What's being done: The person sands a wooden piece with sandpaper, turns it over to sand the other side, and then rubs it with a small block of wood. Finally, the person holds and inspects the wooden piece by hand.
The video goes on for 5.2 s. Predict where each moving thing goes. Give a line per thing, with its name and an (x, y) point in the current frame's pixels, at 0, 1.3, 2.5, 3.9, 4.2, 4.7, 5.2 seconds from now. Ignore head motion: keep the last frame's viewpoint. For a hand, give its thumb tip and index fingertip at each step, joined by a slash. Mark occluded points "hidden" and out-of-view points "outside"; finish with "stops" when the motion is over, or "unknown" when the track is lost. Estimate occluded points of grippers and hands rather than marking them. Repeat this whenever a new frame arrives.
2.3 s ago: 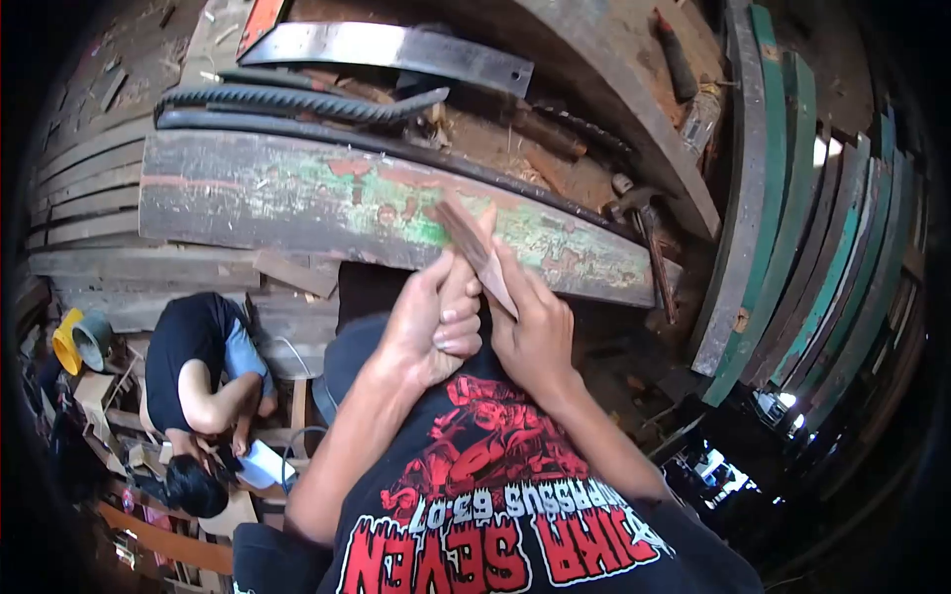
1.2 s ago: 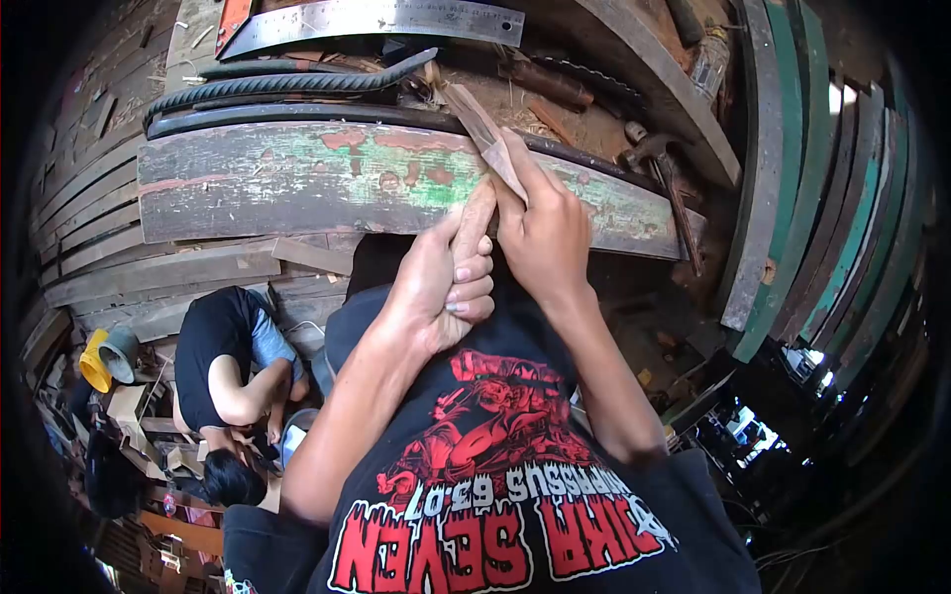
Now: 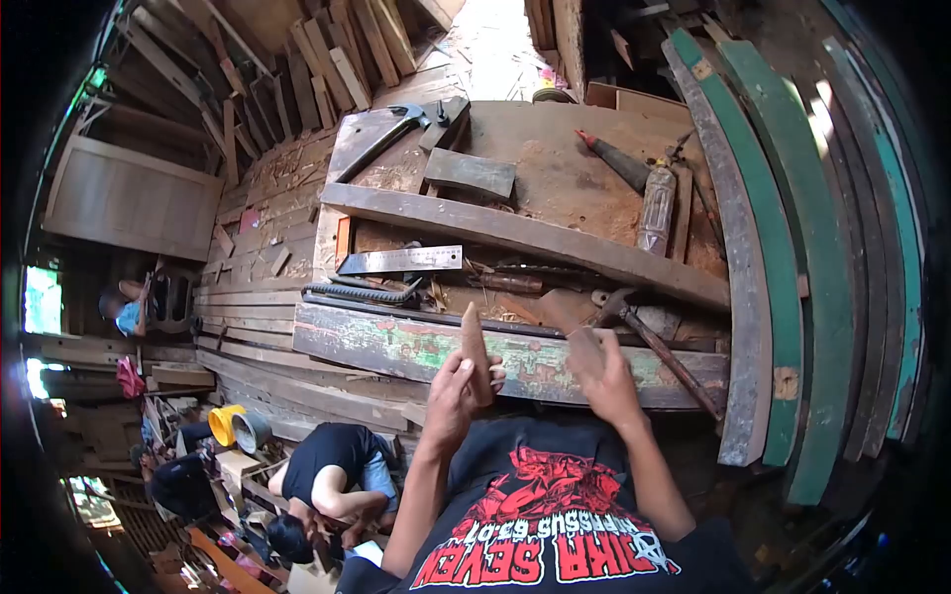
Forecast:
pointed wooden peg: (475, 353) (383, 337) (417, 343) (409, 330) (434, 356) (416, 361) (435, 351)
flat brown sanding block: (585, 353) (621, 355) stops
left hand: (466, 356)/(482, 346) (356, 319)/(386, 317) (349, 314)/(359, 301) (385, 363)/(398, 352) (394, 375)/(408, 360) (385, 374)/(406, 360) (393, 381)/(408, 361)
right hand: (571, 355)/(591, 332) (386, 363)/(397, 332) (438, 301)/(410, 320) (415, 299)/(411, 292) (523, 278)/(493, 296) (460, 292)/(440, 310) (519, 268)/(521, 257)

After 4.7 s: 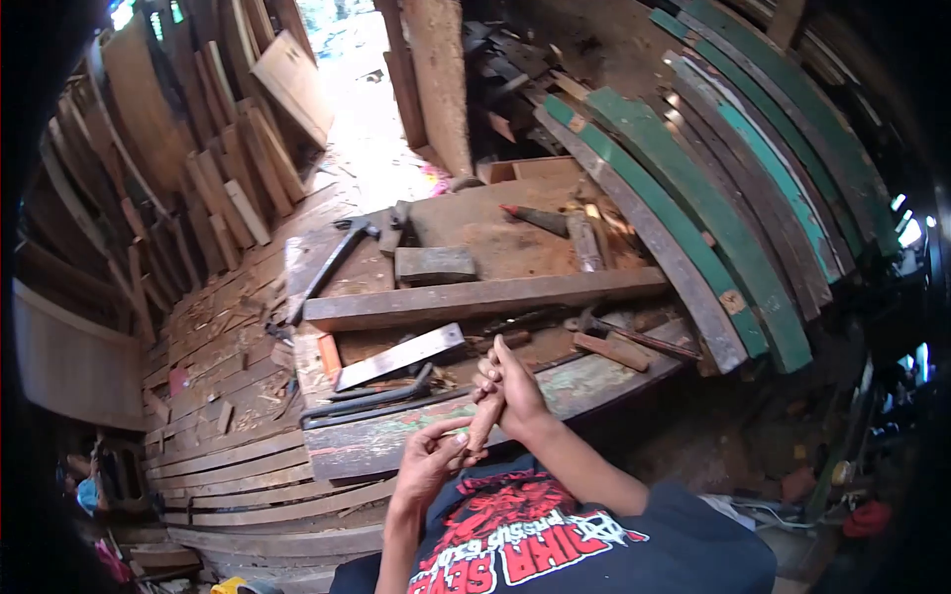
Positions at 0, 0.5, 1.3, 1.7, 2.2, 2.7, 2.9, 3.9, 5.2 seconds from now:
pointed wooden peg: (487, 411) (497, 397) (462, 424) (432, 419) (412, 413) (417, 443) (411, 451) (424, 432) (427, 438)
left hand: (464, 436)/(470, 420) (474, 439)/(472, 421) (445, 398)/(454, 381) (395, 392)/(406, 381) (352, 405)/(360, 394) (344, 396)/(366, 424) (305, 401)/(321, 423) (332, 396)/(339, 388) (360, 383)/(374, 404)
right hand: (503, 338)/(493, 359) (547, 298)/(539, 294) (445, 432)/(453, 429) (436, 420)/(437, 443) (447, 419)/(445, 401) (431, 445)/(437, 452) (435, 451)/(453, 466) (444, 449)/(441, 452) (442, 457)/(454, 441)

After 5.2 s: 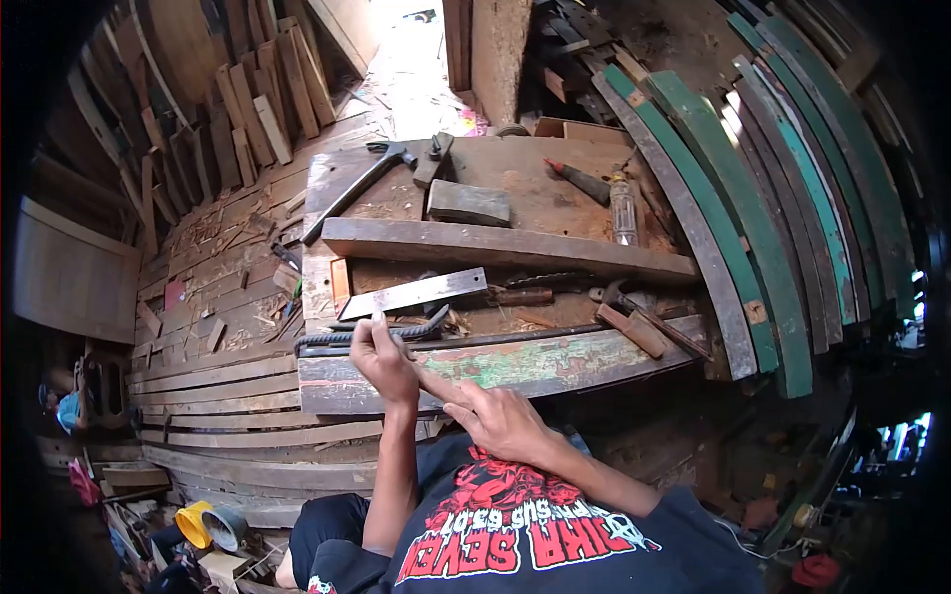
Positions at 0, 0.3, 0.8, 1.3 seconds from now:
pointed wooden peg: (438, 386) (447, 364) (461, 369) (454, 382)
left hand: (375, 314)/(387, 340) (388, 314)/(382, 317) (439, 323)/(449, 331) (425, 329)/(451, 346)
right hand: (452, 409)/(466, 394) (467, 390)/(470, 388) (465, 403)/(471, 368) (457, 418)/(468, 395)

